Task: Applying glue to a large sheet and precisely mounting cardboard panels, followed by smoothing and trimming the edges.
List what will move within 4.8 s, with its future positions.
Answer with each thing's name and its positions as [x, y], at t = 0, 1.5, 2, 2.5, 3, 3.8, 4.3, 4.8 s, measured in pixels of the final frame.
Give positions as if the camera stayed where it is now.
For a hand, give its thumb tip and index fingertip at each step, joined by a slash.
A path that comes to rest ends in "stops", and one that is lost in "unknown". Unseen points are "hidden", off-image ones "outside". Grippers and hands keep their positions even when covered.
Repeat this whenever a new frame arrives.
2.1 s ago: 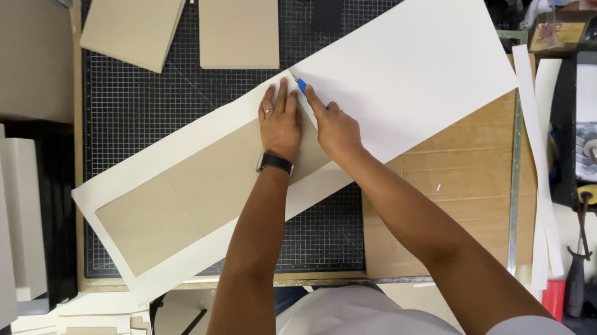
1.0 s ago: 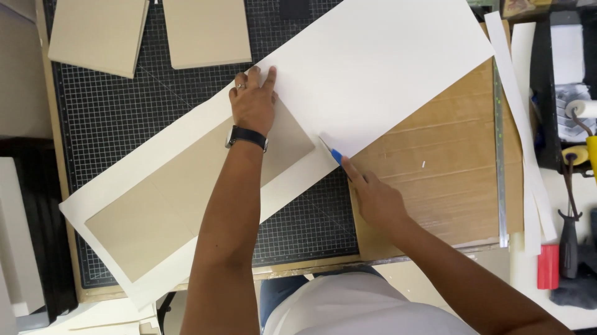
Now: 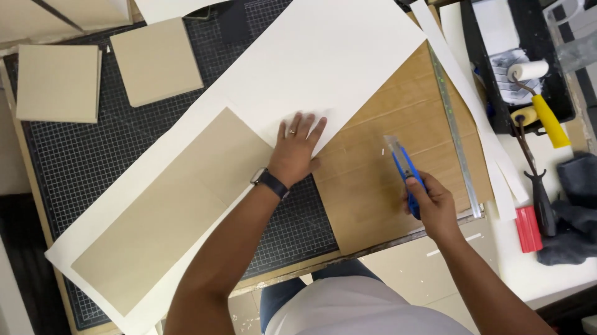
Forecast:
blue utility knife: [406, 174] hidden hidden hidden hidden hidden [497, 153] [497, 153]
white sheet with mounted cardboard panel: [175, 207] [189, 205] [180, 206] [180, 206] [190, 198] [196, 197] [135, 168] [202, 194]
plain white paper sheet: [317, 61] [317, 61] [323, 50] outside [342, 4] [321, 31] stops
left hand: [316, 161]/[325, 119] [126, 280]/[97, 295] [247, 121]/[225, 101] [240, 122]/[229, 108] [100, 224]/[73, 217] [79, 231]/[74, 226] outside [127, 268]/[115, 260]
right hand: [410, 177]/[404, 176] outside outside outside unknown

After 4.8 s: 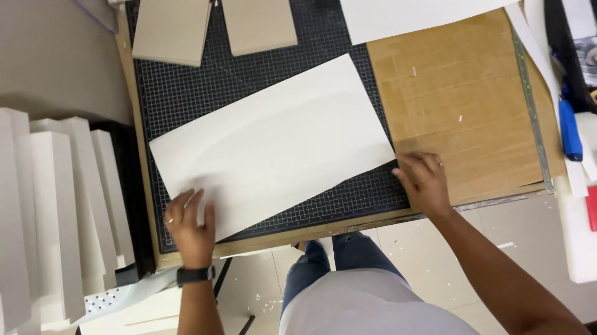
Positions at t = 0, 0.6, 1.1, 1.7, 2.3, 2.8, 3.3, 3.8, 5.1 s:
white sheet with mounted cardboard panel: [275, 146] [263, 128] [263, 128] [266, 136] stops
red plastic squeegee: hidden outside [591, 195] [488, 162] [334, 144] [347, 116] [325, 73] [288, 151] [202, 165]
left hand: [212, 201]/[204, 190] [285, 154]/[267, 125] [285, 152]/[270, 124] [279, 156]/[264, 132] [327, 184]/[320, 156] [361, 195]/[351, 165] [348, 193]/[338, 166] [321, 191]/[307, 169] [239, 197]/[222, 187]
right hand: [397, 166]/[399, 152] outside [578, 196]/outside [502, 167]/[497, 165] [333, 137]/[336, 134] [351, 124]/[348, 106] [334, 87]/[329, 74] [301, 151]/[288, 142] [219, 157]/[206, 150]

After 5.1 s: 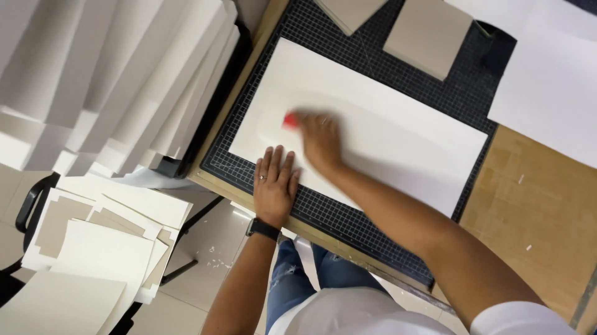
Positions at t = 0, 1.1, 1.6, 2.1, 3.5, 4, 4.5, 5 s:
red plastic squeegee: [292, 120] [295, 49] [460, 138] [385, 104] [370, 157] [445, 184] [470, 126] [463, 130]
left hand: [301, 170]/[295, 151] [296, 169]/[290, 150] [287, 165]/[285, 147] [274, 161]/[277, 142] [251, 157]/[254, 150] [329, 166]/[338, 151] [406, 187]/[414, 161] [405, 187]/[411, 159]
right hand: [307, 123]/[302, 109] [300, 65]/[299, 44] [446, 147]/[463, 140] [382, 121]/[385, 113] [364, 176]/[374, 163] [438, 199]/[459, 184] [469, 144]/[480, 124] [463, 140]/[469, 122]

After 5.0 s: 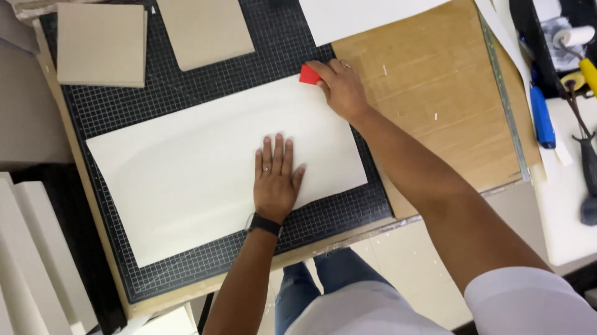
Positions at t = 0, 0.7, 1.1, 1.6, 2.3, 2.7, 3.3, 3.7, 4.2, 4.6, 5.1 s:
red plastic squeegee: [310, 74] [357, 140] [353, 138] [339, 102] [314, 103] [313, 137] [313, 115] [308, 87] [243, 111] [246, 112] [213, 139]
left hand: [303, 166]/[289, 139] [323, 141]/[312, 112] [329, 131]/[317, 103] [330, 130]/[318, 101] [309, 131]/[292, 108] [250, 157]/[216, 143] [288, 145]/[260, 125] [252, 151]/[219, 133] [242, 152]/[208, 138] [205, 163]/[166, 154] [170, 174]/[127, 180]
right hand: [318, 83]/[308, 65] [356, 151]/[369, 128] [352, 152]/[364, 130] [340, 116]/[351, 92] [326, 110]/[312, 98] [323, 130]/[307, 127] [324, 117]/[310, 108] [318, 90]/[301, 77] [255, 110]/[235, 101] [256, 114]/[237, 105] [217, 127]/[207, 134]

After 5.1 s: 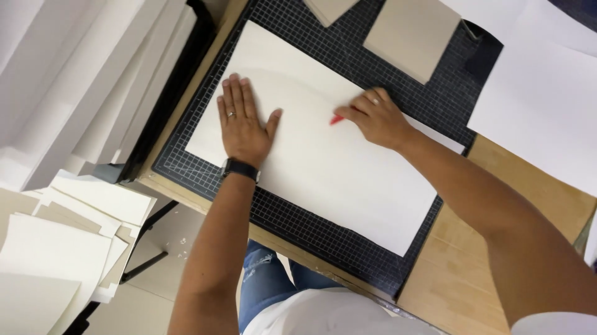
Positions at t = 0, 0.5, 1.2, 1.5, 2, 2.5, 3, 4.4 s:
red plastic squeegee: [337, 119] [247, 54] [371, 117] [332, 96] [269, 57] [326, 97] [288, 76] [258, 158]
left hand: [282, 110]/[245, 82] [278, 108]/[238, 81] [282, 110]/[253, 79] [281, 109]/[253, 80] [278, 109]/[250, 78] [280, 110]/[253, 80] [272, 127]/[257, 93] [201, 176]/[200, 151]
right hand: [350, 114]/[337, 111] [273, 47]/[244, 42] [376, 127]/[374, 105] [338, 105]/[335, 80] [283, 67]/[271, 41] [334, 110]/[336, 91] [295, 96]/[306, 82] [269, 170]/[260, 152]

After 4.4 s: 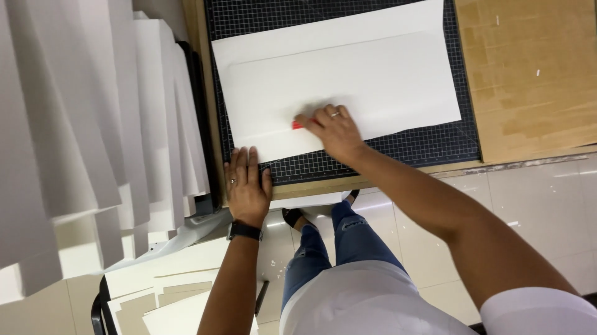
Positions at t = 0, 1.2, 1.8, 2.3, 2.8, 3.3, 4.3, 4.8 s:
red plastic squeegee: [298, 124] [426, 94] [422, 76] [418, 30] [423, 45] [399, 72] [370, 78] [318, 41]
left hand: [268, 168]/[254, 148] [389, 120]/[387, 91] [406, 118]/[401, 92] [408, 117]/[404, 92] [406, 119]/[400, 93] [406, 119]/[404, 93] [394, 133]/[391, 110] [358, 134]/[350, 115]
right hand: [314, 127]/[297, 119] [438, 91]/[428, 82] [436, 72]/[424, 62] [429, 43]/[421, 29] [432, 59]/[424, 46] [412, 70]/[402, 59] [382, 80]/[370, 69] [335, 60]/[321, 44]

